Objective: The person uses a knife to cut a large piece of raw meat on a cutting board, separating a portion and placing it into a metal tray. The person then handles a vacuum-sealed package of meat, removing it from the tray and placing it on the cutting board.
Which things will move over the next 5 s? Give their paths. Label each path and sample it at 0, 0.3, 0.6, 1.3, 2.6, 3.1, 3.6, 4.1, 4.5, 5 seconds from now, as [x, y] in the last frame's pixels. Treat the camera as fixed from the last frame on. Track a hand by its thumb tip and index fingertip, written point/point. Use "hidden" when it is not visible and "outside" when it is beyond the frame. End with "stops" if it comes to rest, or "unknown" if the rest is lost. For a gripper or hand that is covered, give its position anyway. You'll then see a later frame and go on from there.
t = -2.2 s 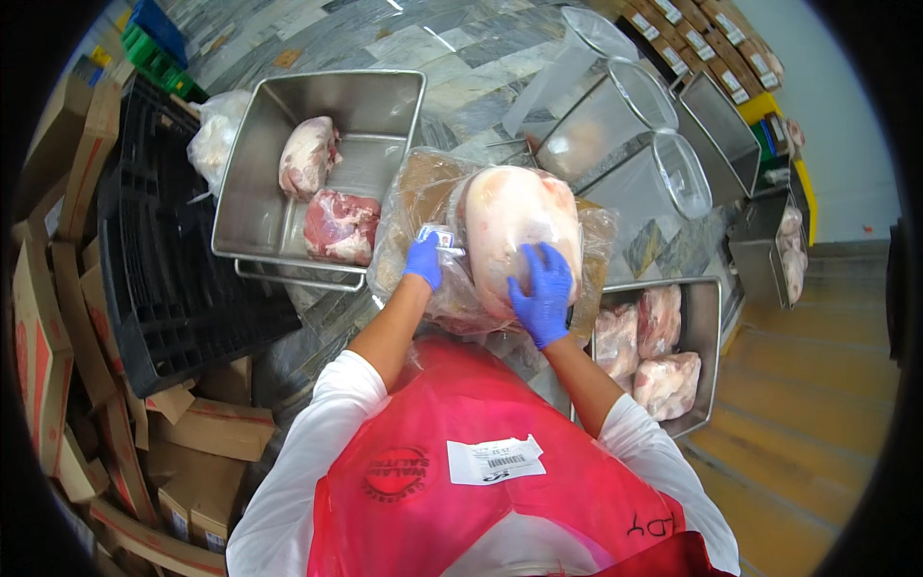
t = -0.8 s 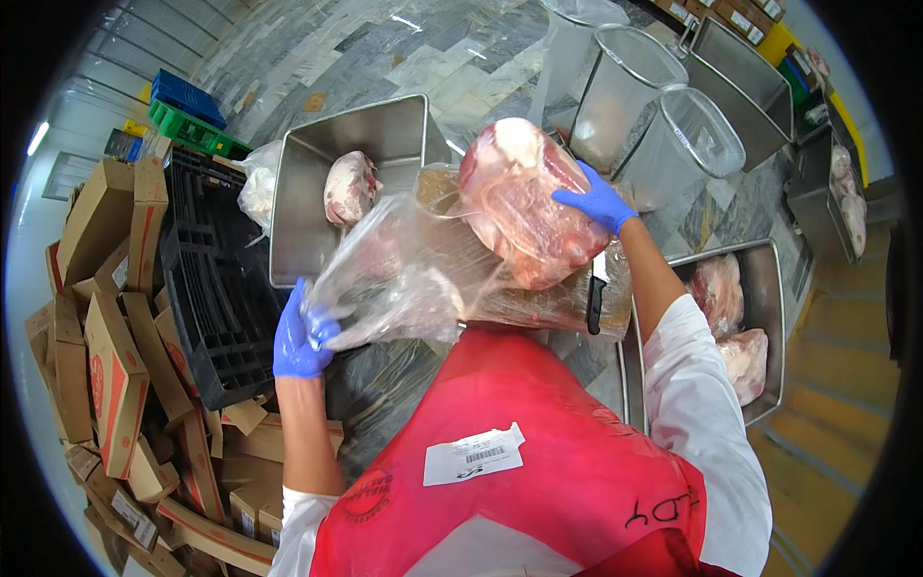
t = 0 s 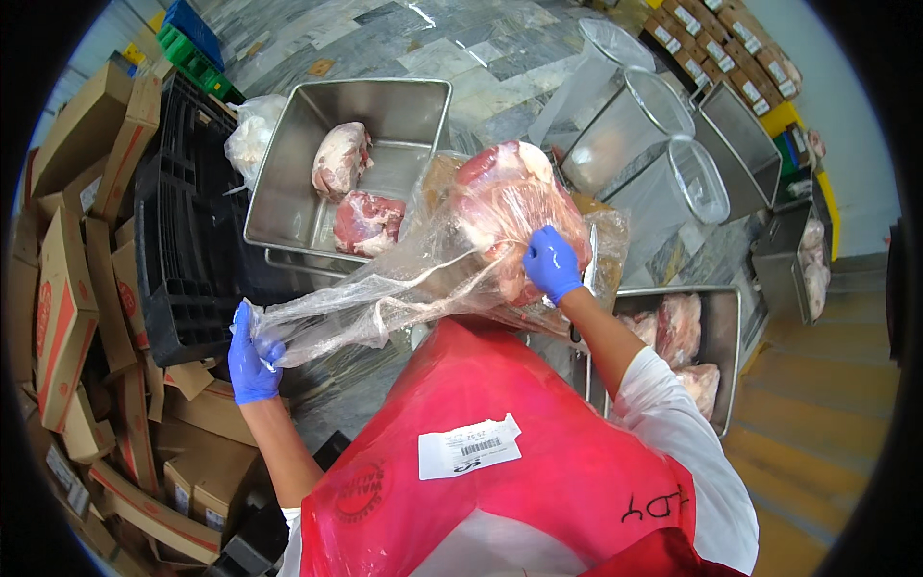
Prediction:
large raw pork leg with white fat: [516, 219] [523, 226] [523, 226] [523, 226] [523, 226] [523, 226] [523, 226] [518, 226] [514, 227] [493, 246]
clear plastic meat wrapper: [404, 288] [424, 287] [469, 252] [477, 255] [449, 259] [449, 275] [463, 262] [442, 250] [451, 246] [425, 245]
left hand: [241, 307]/[250, 301] [307, 289]/[307, 271] [485, 200]/[468, 171] [431, 132]/[425, 133] [437, 244]/[463, 255] [422, 273]/[409, 254] [470, 253]/[477, 255] [460, 270]/[459, 269] [459, 240]/[463, 244] [424, 235]/[419, 250]
right hand: [529, 252]/[535, 248] [542, 197]/[547, 200] [479, 178]/[479, 172] [578, 329]/[582, 326] [445, 305]/[439, 265] [466, 270]/[462, 264] [458, 282]/[449, 283] [547, 255]/[586, 226] [550, 246]/[574, 225] [523, 268]/[523, 262]

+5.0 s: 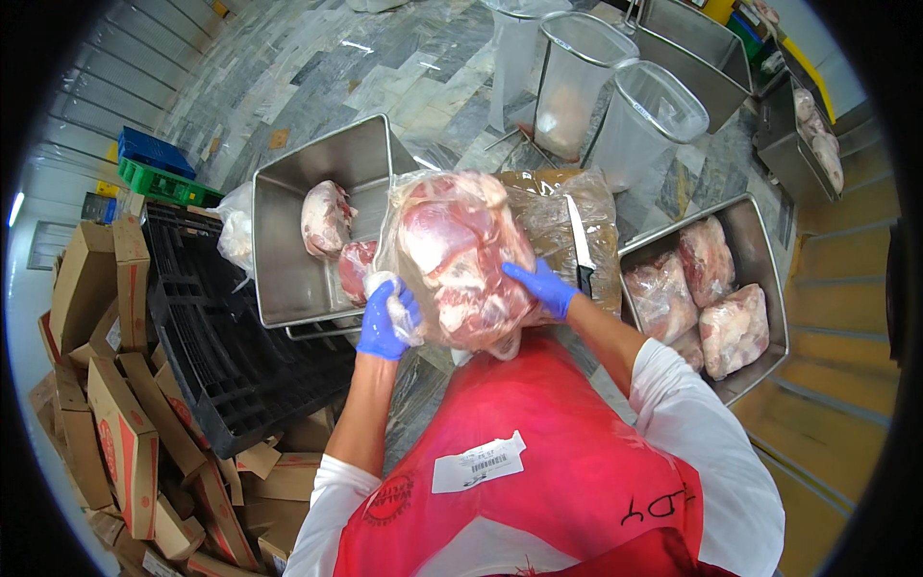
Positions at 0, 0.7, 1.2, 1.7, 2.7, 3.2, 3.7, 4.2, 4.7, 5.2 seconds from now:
large raw pork leg with white fat: [461, 260] [463, 265] [463, 260] [500, 258] [485, 256] [494, 255] [483, 263] [490, 263] [451, 268] [498, 222]
clear plastic meat wrapper: [397, 286] [378, 254] [410, 236] [425, 281] [419, 243] [429, 284] [412, 276] [436, 292] [397, 337] [437, 284]
left hand: [392, 277]/[394, 292] [357, 231]/[362, 225] [399, 211]/[387, 207] [409, 300]/[409, 296] [410, 231]/[414, 229] [436, 282]/[441, 282] [410, 267]/[417, 266] [448, 271]/[458, 276] [392, 310]/[402, 317] [446, 297]/[444, 297]
right hand: [504, 267]/[509, 258] [487, 274]/[504, 246] [498, 272]/[510, 244] [554, 274]/[543, 287] [514, 275]/[560, 226] [522, 287]/[538, 266] [528, 282]/[540, 261] [527, 280]/[538, 259] [496, 255]/[484, 265] [522, 216]/[525, 197]

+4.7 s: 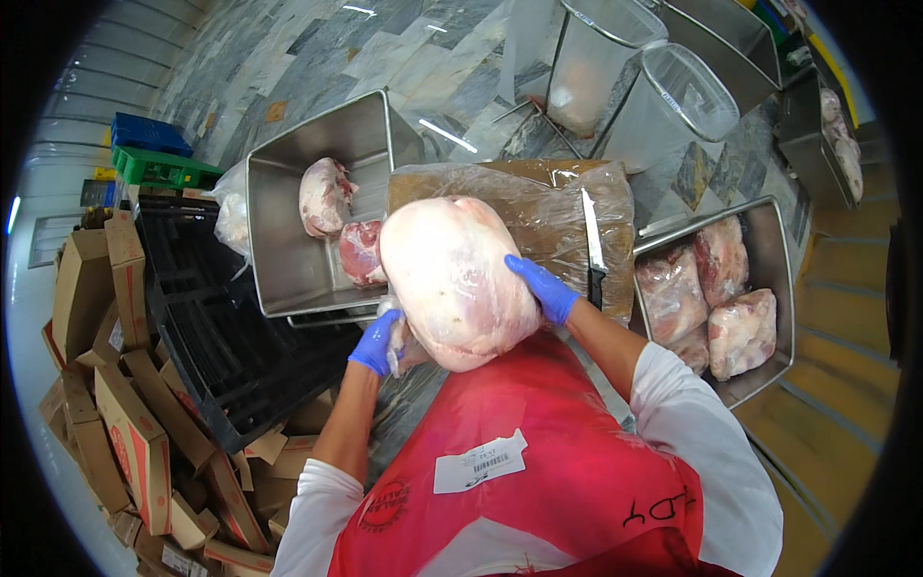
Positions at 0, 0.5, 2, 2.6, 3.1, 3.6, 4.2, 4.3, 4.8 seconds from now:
large raw pork leg with white fat: [459, 281] [511, 239] [532, 248] stops
clear plastic meat wrapper: [401, 335] [444, 285] [281, 382] [341, 352] [361, 355] [247, 259] [451, 227] [527, 218] [674, 224]
left hand: [396, 306]/[406, 313] [453, 301]/[451, 298] [198, 408]/[199, 387] [268, 345]/[265, 321] [387, 374]/[345, 257] [161, 228]/[175, 178] [405, 168]/[407, 140] [515, 203]/[510, 179] [647, 245]/[643, 201]
right hand: [509, 257]/[495, 260] [539, 218]/[543, 190] [480, 344]/[473, 325] [509, 365]/[504, 355] [322, 358]/[322, 317] [302, 331]/[281, 197] [514, 235]/[478, 204] [542, 254]/[526, 202] [666, 225]/[678, 200]

